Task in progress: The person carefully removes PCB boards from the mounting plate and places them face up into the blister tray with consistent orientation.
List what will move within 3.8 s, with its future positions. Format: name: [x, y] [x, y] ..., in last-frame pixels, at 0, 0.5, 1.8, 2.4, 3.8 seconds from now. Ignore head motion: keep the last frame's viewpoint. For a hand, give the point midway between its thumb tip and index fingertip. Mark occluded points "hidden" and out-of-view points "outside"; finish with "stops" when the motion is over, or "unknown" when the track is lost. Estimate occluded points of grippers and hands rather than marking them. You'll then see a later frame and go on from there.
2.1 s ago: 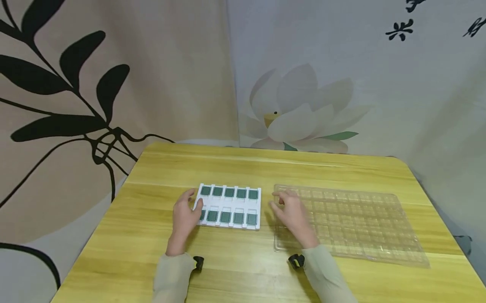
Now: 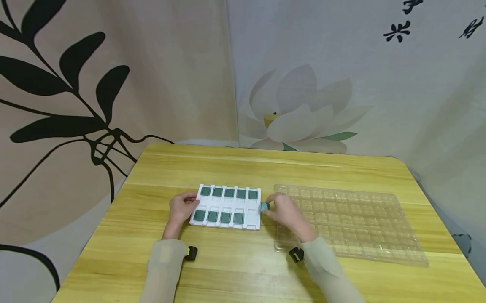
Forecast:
green square PCB: [264, 206] [279, 194] [282, 191] stops
right hand: [261, 208] [275, 195] [279, 191] [270, 195] [235, 219]

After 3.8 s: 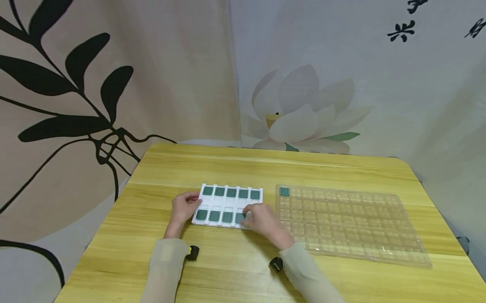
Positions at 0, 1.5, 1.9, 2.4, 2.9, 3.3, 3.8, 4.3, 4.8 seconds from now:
green square PCB: [240, 218] [244, 213] [254, 207] [263, 204] [276, 200] [286, 195] [294, 190] stops
right hand: [237, 219] [241, 214] [250, 208] [260, 205] [273, 200] [283, 195] [290, 190] stops

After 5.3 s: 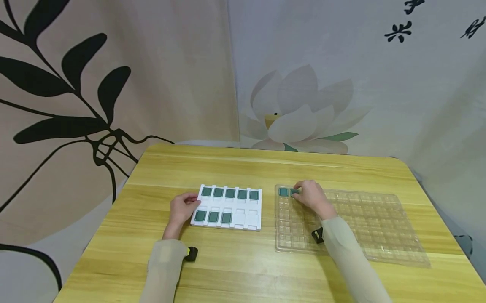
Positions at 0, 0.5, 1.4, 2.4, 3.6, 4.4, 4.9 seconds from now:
green square PCB: [226, 218] [226, 218] [226, 218] [226, 218] [226, 218] [232, 213] [242, 210]
right hand: [289, 192] [279, 194] [249, 205] [226, 215] [222, 218] [228, 214] [237, 211]

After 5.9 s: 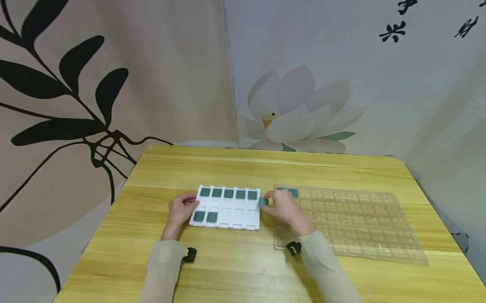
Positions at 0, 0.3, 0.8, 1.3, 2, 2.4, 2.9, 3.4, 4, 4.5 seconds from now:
green square PCB: [263, 202] [270, 201] [280, 197] [292, 194] [304, 191] stops
right hand: [259, 204] [266, 202] [275, 200] [287, 195] [299, 191] [299, 192] [300, 192] [300, 191] [291, 194] [275, 200]

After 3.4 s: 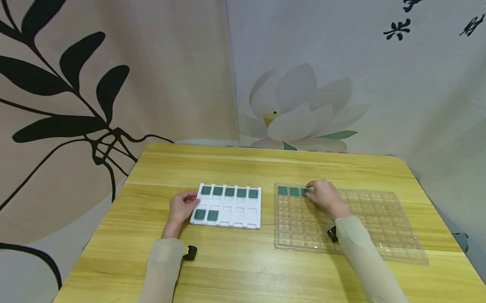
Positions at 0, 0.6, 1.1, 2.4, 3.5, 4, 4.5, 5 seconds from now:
right hand: [301, 190] [292, 192] [276, 199] [242, 209] [219, 214] [211, 214] stops

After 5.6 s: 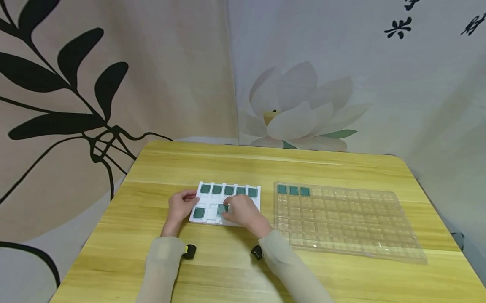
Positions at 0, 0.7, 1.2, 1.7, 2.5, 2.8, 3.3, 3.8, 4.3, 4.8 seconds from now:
green square PCB: [222, 209] [244, 200] [259, 197] [276, 195] [283, 198] stops
right hand: [219, 209] [239, 202] [256, 198] [273, 196] [278, 199] [278, 199] [278, 199] [265, 199] [246, 202] [231, 206]

